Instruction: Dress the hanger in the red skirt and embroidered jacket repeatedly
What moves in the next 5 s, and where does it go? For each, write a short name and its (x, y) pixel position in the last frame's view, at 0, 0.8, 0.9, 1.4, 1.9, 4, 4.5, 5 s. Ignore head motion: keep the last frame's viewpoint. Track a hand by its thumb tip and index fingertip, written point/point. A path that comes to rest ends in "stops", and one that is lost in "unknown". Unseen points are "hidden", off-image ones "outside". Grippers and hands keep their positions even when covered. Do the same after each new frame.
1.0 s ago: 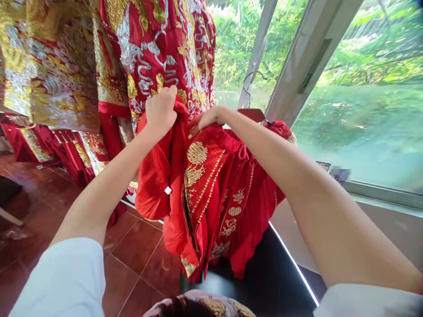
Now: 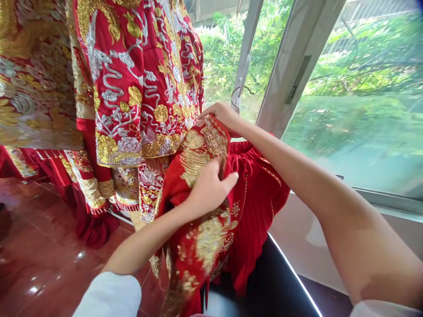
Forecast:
red jacket with gold phoenix embroidery: (195, 211) (194, 195) (194, 197) (197, 200) (196, 198) (190, 188) (193, 191) (190, 188)
left hand: (223, 163)/(220, 165) (224, 181)/(218, 184) (223, 173)/(216, 177) (215, 142)/(209, 142) (216, 144)/(218, 142) (222, 134)/(224, 118) (223, 135)/(226, 129) (225, 135)/(231, 117)

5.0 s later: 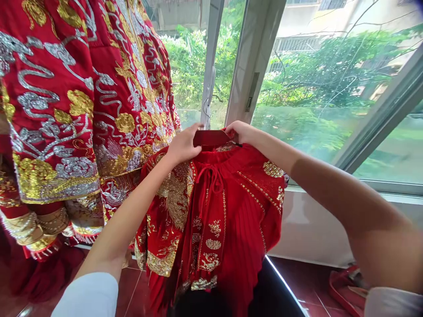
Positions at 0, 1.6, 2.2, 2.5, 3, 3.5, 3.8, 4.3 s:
red jacket with gold phoenix embroidery: (169, 207) (225, 156) (244, 176) (248, 165) (230, 205) (214, 200) (215, 207) (215, 209)
left hand: (199, 146)/(203, 128) (235, 125)/(237, 130) (262, 148)/(269, 136) (255, 159)/(265, 152) (210, 159)/(209, 160) (192, 119)/(180, 130) (188, 142)/(179, 150) (184, 142)/(176, 152)
right hand: (222, 133)/(219, 136) (273, 118)/(277, 114) (286, 134)/(291, 139) (312, 126)/(302, 105) (248, 168)/(239, 153) (226, 129)/(225, 139) (248, 152)/(241, 156) (253, 149)/(252, 161)

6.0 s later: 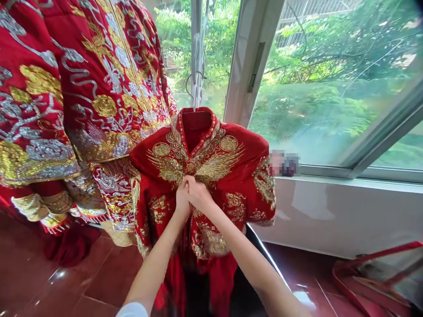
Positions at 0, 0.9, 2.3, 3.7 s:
red jacket with gold phoenix embroidery: (202, 180) (198, 179) (199, 169) (199, 175)
left hand: (190, 183)/(195, 186) (198, 220)/(196, 215) (196, 257)/(191, 251) (197, 259)/(188, 248)
right hand: (187, 184)/(181, 179) (193, 200)/(198, 183) (204, 255)/(212, 258) (203, 254)/(208, 250)

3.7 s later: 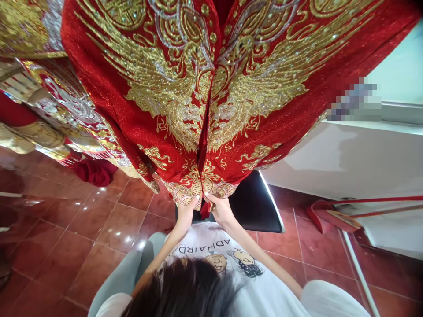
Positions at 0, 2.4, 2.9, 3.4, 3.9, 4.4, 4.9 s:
red jacket with gold phoenix embroidery: (208, 106) (204, 111) (200, 116) (203, 110) (204, 108) (204, 122) (206, 117)
left hand: (198, 196)/(189, 186) (198, 184)/(196, 183) (194, 183)/(192, 182) (187, 221)/(180, 215) outside outside outside
right hand: (205, 193)/(210, 190) (195, 168)/(193, 176) (204, 68)/(211, 57) outside outside unknown

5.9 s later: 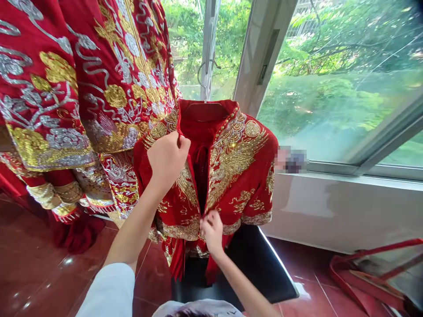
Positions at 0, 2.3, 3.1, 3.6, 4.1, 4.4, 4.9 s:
red jacket with gold phoenix embroidery: (211, 172) hidden (291, 282) stops
red pleated skirt: (195, 251) (195, 251) (203, 196) (203, 201) (207, 200) (204, 203) (201, 199)
left hand: (181, 137)/(180, 149) (150, 192)/(147, 187) (186, 227)/(187, 233) (197, 168)/(206, 173) (198, 182)/(188, 185) (195, 177)/(191, 179) (196, 181)/(196, 186)

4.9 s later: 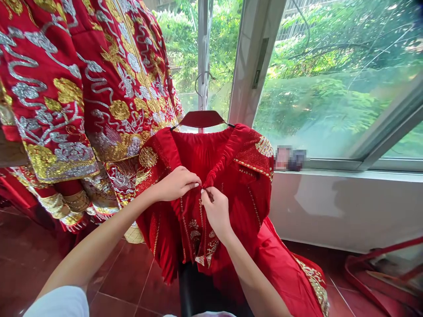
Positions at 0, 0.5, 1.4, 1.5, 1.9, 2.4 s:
red pleated skirt: (205, 203) (204, 198) (203, 206) (200, 204) (203, 207) (207, 232)
left hand: (198, 185)/(199, 189) (187, 176)/(191, 184) (144, 155)/(144, 134) (133, 148)/(137, 136) (135, 152)/(141, 153) (144, 185)/(147, 186)
right hand: (202, 190)/(200, 198) (201, 212)/(204, 221) (250, 152)/(255, 137) (265, 145)/(260, 139) (270, 139)/(263, 140) (263, 171)/(262, 174)

